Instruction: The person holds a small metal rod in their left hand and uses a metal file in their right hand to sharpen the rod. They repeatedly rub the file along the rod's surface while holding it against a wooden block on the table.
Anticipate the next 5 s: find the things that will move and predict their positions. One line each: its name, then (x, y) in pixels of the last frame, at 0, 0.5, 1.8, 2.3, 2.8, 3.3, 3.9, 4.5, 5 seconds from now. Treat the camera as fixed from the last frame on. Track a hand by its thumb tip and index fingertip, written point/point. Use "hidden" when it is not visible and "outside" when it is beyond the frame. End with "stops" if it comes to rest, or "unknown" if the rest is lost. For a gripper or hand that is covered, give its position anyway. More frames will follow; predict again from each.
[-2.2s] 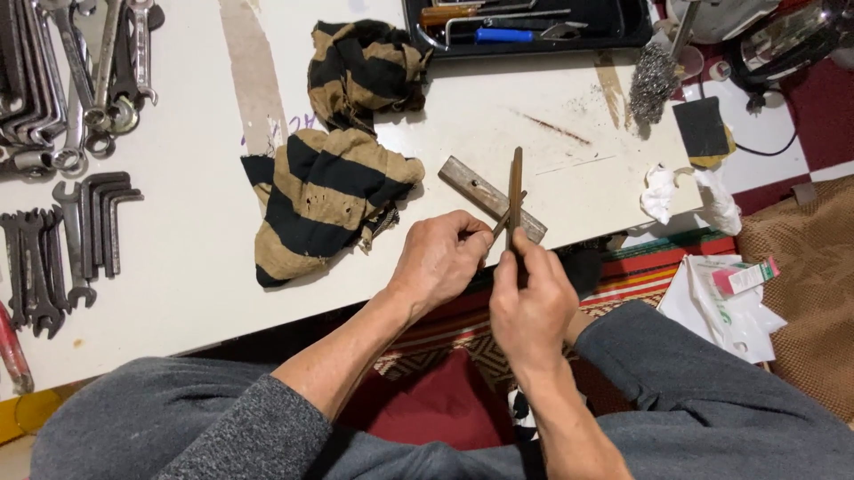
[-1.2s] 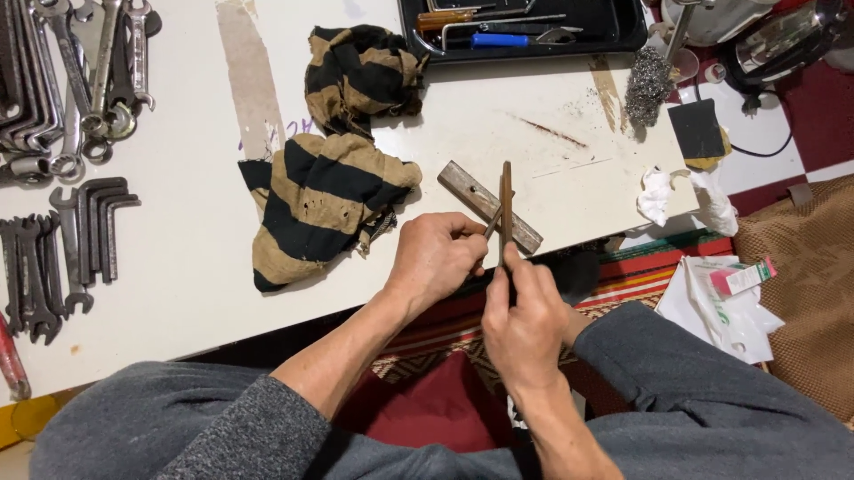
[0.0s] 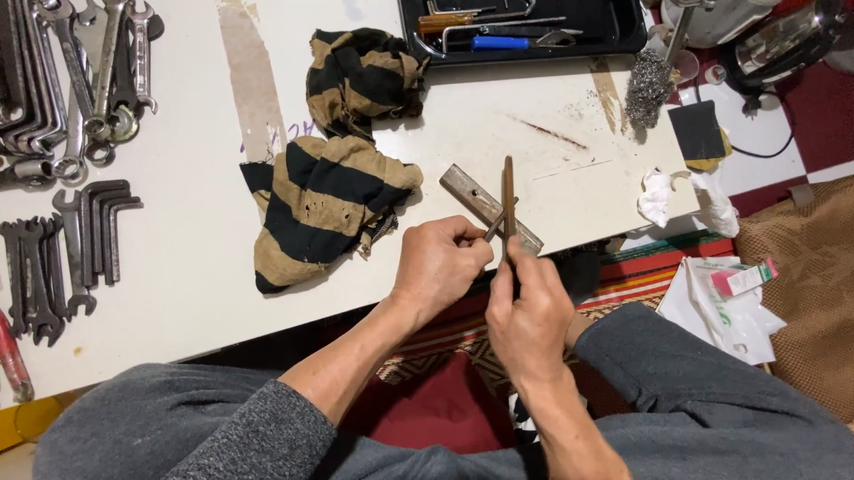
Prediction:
rusty metal file: (508, 213) (517, 204) (518, 213) (515, 223) (511, 229) (500, 236) (503, 222) (494, 239) (502, 229)
right hand: (502, 261)/(502, 244) (512, 248)/(513, 229) (510, 259)/(510, 243) (506, 271)/(506, 255) (508, 280)/(507, 262) (498, 291)/(506, 265) (497, 272)/(497, 254) (488, 296)/(499, 270) (494, 285)/(503, 260)

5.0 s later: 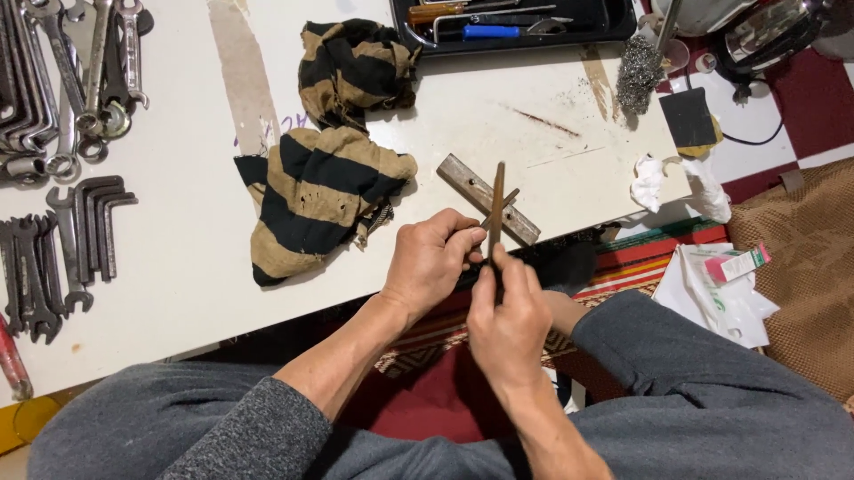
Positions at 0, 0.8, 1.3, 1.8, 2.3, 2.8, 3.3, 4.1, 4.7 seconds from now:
rusty metal file: (495, 219) (501, 207) (509, 206) (501, 218) (499, 218) (508, 208) (507, 210) (508, 206) (517, 204)
right hand: (487, 274)/(496, 249) (496, 254)/(497, 234) (501, 250)/(502, 233) (494, 266)/(496, 248) (495, 267)/(494, 247) (499, 260)/(500, 240) (497, 259)/(497, 241) (505, 253)/(504, 234) (510, 252)/(511, 235)

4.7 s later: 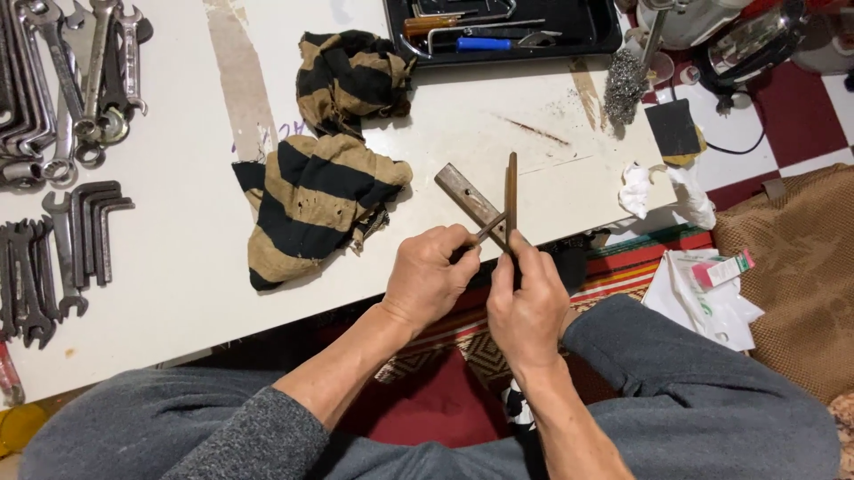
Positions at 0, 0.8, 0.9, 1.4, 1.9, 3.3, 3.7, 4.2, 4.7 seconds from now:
rusty metal file: (511, 209) (500, 226) (500, 228) (500, 227) (502, 223) (501, 223) (504, 220) stops
left hand: (481, 245)/(471, 256) (474, 238)/(474, 237) (479, 244)/(471, 236) (474, 237)/(469, 242) stops
right hand: (505, 256)/(505, 239) (495, 278)/(496, 258) (498, 278)/(499, 260) (495, 276)/(495, 259) (498, 270)/(498, 251) (495, 271)/(494, 254) (499, 267)/(499, 246) (502, 259)/(502, 241) (505, 261)/(504, 240)

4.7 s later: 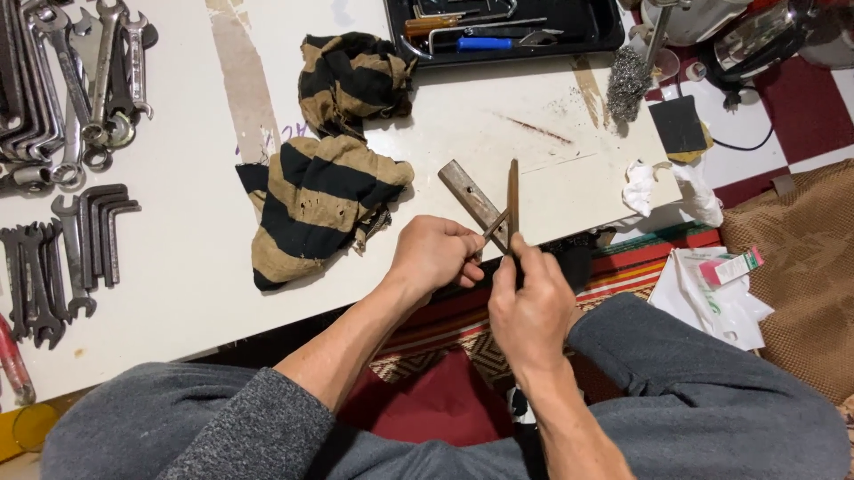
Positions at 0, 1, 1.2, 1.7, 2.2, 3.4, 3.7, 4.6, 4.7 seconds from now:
rusty metal file: (512, 215) (504, 229) (491, 240) (490, 235) (486, 237) (485, 235) (482, 242) (509, 216) (490, 233)
right hand: (510, 259)/(508, 238) (502, 280)/(507, 258) (488, 294)/(494, 272) (483, 291)/(491, 270) (478, 293)/(485, 271) (484, 287)/(483, 267) (480, 291)/(480, 274) (508, 263)/(507, 246) (489, 287)/(489, 269)

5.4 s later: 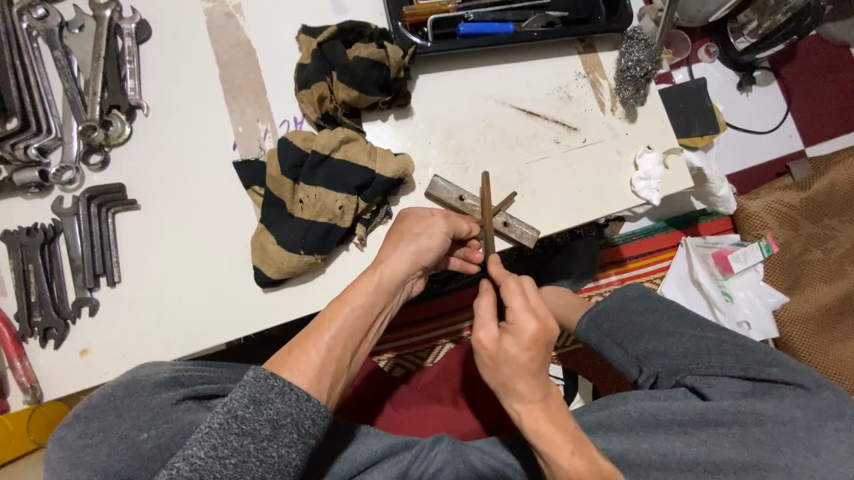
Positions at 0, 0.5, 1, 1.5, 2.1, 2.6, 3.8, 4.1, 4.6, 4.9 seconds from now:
rusty metal file: (487, 229) (493, 210) (492, 217) (491, 221) (498, 223) (498, 219) (506, 213) (512, 207) (506, 218) (507, 215)
right hand: (487, 285)/(492, 259) (490, 259)/(489, 238) (486, 266)/(488, 250) (490, 273)/(489, 255) (493, 272)/(491, 252) (492, 269)/(491, 251) (499, 262)/(501, 241) (507, 253)/(506, 234) (502, 266)/(502, 247) (502, 264)/(502, 245)

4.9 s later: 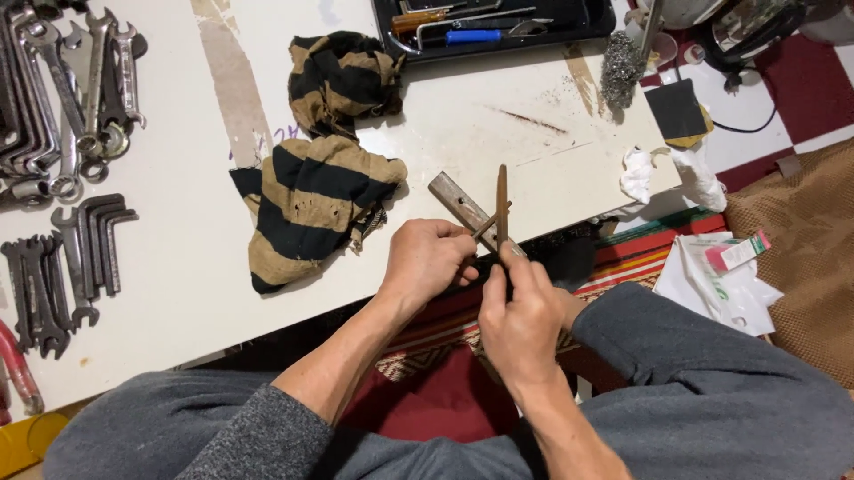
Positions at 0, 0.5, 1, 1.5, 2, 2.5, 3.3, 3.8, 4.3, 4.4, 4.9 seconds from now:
rusty metal file: (502, 219) (512, 187) (497, 219) (506, 208) (506, 204) (504, 210) (504, 220) (505, 218) (513, 207) (528, 199) (481, 250)
right hand: (498, 267)/(497, 249) (511, 230)/(511, 210) (498, 269)/(497, 246) (507, 252)/(506, 231) (505, 246)/(503, 227) (506, 253)/(504, 233) (505, 267)/(504, 248) (506, 263)/(504, 245) (513, 253)/(513, 233) (525, 241)/(526, 219) (489, 306)/(492, 280)

